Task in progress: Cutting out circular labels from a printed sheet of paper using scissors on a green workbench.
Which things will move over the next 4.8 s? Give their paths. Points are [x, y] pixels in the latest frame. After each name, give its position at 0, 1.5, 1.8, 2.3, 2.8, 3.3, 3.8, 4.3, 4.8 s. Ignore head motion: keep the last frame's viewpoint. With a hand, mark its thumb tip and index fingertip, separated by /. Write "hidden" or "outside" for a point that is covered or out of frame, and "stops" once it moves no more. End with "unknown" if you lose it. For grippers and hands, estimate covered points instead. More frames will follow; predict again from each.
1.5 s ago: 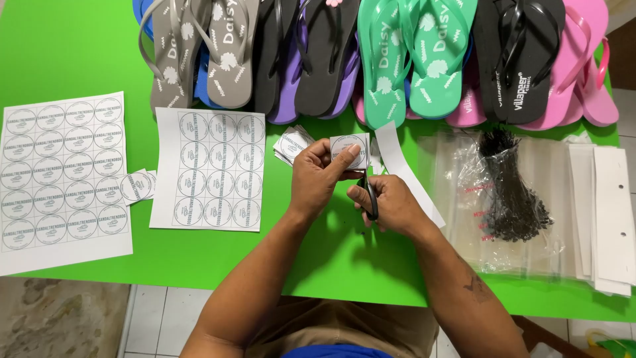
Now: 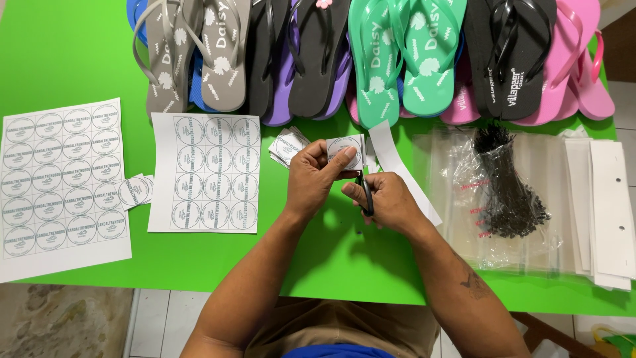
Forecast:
black-handled scissors: [364, 186] [397, 160] [401, 158] [399, 156] [390, 159] stops
small square cut-out label: [345, 153] [346, 159] [349, 161] [297, 136] [276, 139] [287, 141] [290, 145] stops
left hand: [352, 148]/[347, 152] [355, 153]/[351, 157] [355, 163]/[353, 157] [304, 140]/[300, 143] [285, 139]/[272, 126] [284, 132]/[282, 131] [289, 136]/[281, 134] [214, 124]/[184, 107] [175, 141]/[128, 116]
right hand: [342, 184]/[356, 206] [369, 152]/[371, 168] [373, 150]/[378, 154] [371, 150]/[379, 151] [361, 153]/[371, 152] stops

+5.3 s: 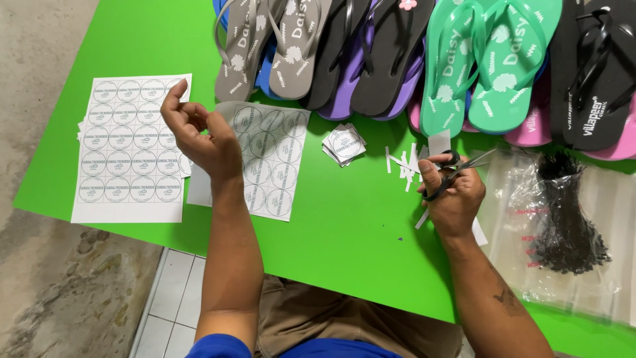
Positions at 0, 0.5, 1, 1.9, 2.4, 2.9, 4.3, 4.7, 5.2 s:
black-handled scissors: [454, 170] [451, 181] [478, 168] [478, 171] [485, 170] [483, 172] [420, 195] stops
paper sheet with twelve circular labels: [248, 159] [318, 128] [391, 123] [411, 96] [415, 92] [412, 90] [397, 90] stops
left hand: [213, 121]/[183, 85] [249, 101]/[224, 70] [344, 88]/[339, 87] [422, 133]/[409, 155] [418, 146]/[414, 162] [418, 150]/[412, 159] [421, 143]/[406, 137] [422, 148]/[414, 138] [423, 149]/[411, 139]
right hand: [423, 160]/[433, 161] [430, 182]/[429, 156] [443, 154]/[470, 154] [444, 154]/[477, 149] [450, 151]/[487, 145] [447, 156]/[483, 146] [400, 191]/[403, 219] stops

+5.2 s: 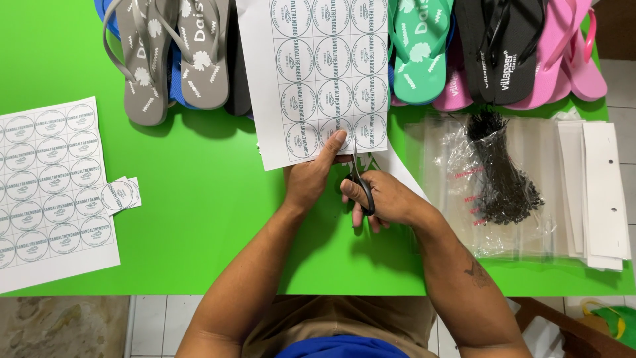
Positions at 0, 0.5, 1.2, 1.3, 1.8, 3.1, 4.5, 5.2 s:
left hand: [349, 132]/[339, 124] [341, 127]/[337, 123] [350, 132]/[337, 118] [350, 133]/[338, 119] [344, 131]/[334, 119] [350, 119]/[337, 117] [343, 123]/[329, 122] [351, 137]/[333, 126]

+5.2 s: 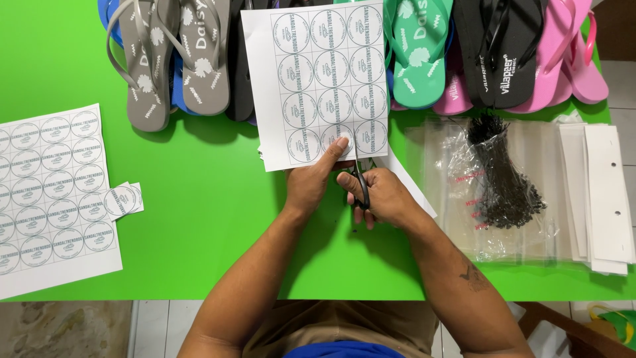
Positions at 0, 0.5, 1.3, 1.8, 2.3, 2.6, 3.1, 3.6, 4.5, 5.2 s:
paper sheet with twelve circular labels: [319, 87] [319, 88] [326, 89] [326, 90] [326, 91] [326, 91] [327, 90] [334, 93] stops
left hand: [350, 142]/[332, 131] [353, 143]/[335, 134] [350, 136]/[334, 134] [354, 137]/[337, 129] [353, 134]/[335, 127] [352, 135]/[335, 128] [355, 131]/[338, 127] [360, 126]/[350, 133] stops
right hand: [337, 172]/[350, 203] [336, 173]/[351, 204] [339, 170]/[352, 201] [341, 167]/[353, 200] [340, 167]/[353, 199] [340, 167]/[353, 199] [342, 166]/[354, 198] stops

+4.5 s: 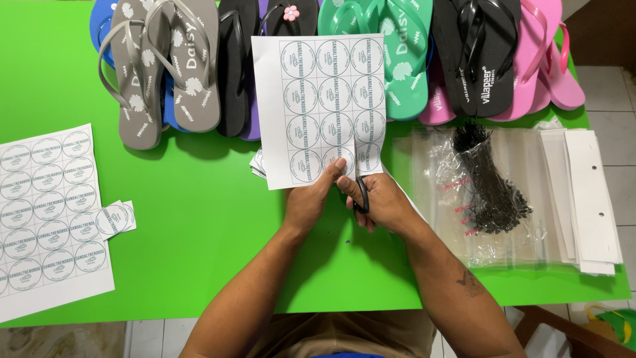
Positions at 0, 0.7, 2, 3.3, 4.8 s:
black-handled scissors: [358, 177] [358, 177] [363, 174] [370, 169] [369, 169]
paper sheet with twelve circular labels: [321, 110] [321, 111] [328, 113] [339, 114] [336, 114]
left hand: [348, 145]/[336, 144] [350, 144]/[337, 148] [348, 149]/[343, 148] [353, 153]/[350, 151] [363, 152]/[352, 146]
right hand: [336, 176]/[348, 208] [335, 176]/[349, 208] [341, 171]/[351, 203] [350, 165]/[357, 198] [349, 166]/[357, 197]

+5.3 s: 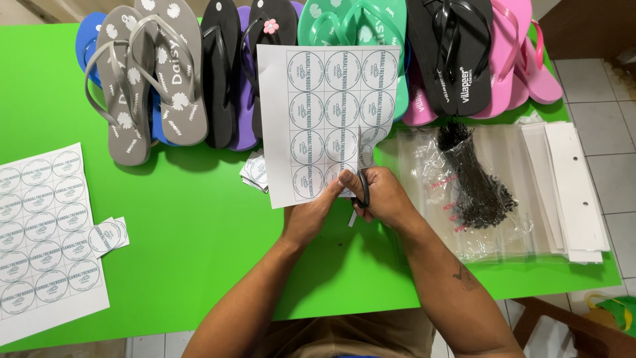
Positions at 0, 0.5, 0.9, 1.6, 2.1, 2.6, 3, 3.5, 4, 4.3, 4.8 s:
black-handled scissors: [360, 170] [360, 171] [360, 170] [365, 169] [364, 169] [364, 168] [368, 166] [368, 166] [368, 165] [379, 168] [356, 180]
paper sheet with twelve circular labels: [326, 123] [326, 125] [325, 126] [332, 128] [331, 128] [330, 129] [337, 130] [336, 130] [335, 130] [355, 122] [315, 142]
left hand: [353, 159]/[341, 152] [357, 159]/[342, 150] [360, 160]/[343, 151] [365, 166]/[343, 152] [362, 172]/[340, 153] [358, 159]/[341, 152] [367, 171]/[349, 155] [354, 175]/[344, 156] [334, 194]/[330, 161] [292, 205]/[305, 160] [273, 159]/[275, 148]
right hand: [340, 169]/[354, 200] [340, 169]/[355, 202] [340, 170]/[356, 201] [344, 167]/[352, 196] [345, 167]/[351, 195] [343, 170]/[357, 199] [346, 165]/[361, 196] [345, 164]/[363, 196] [345, 170]/[364, 198] [354, 168]/[372, 186] [333, 195]/[363, 203]

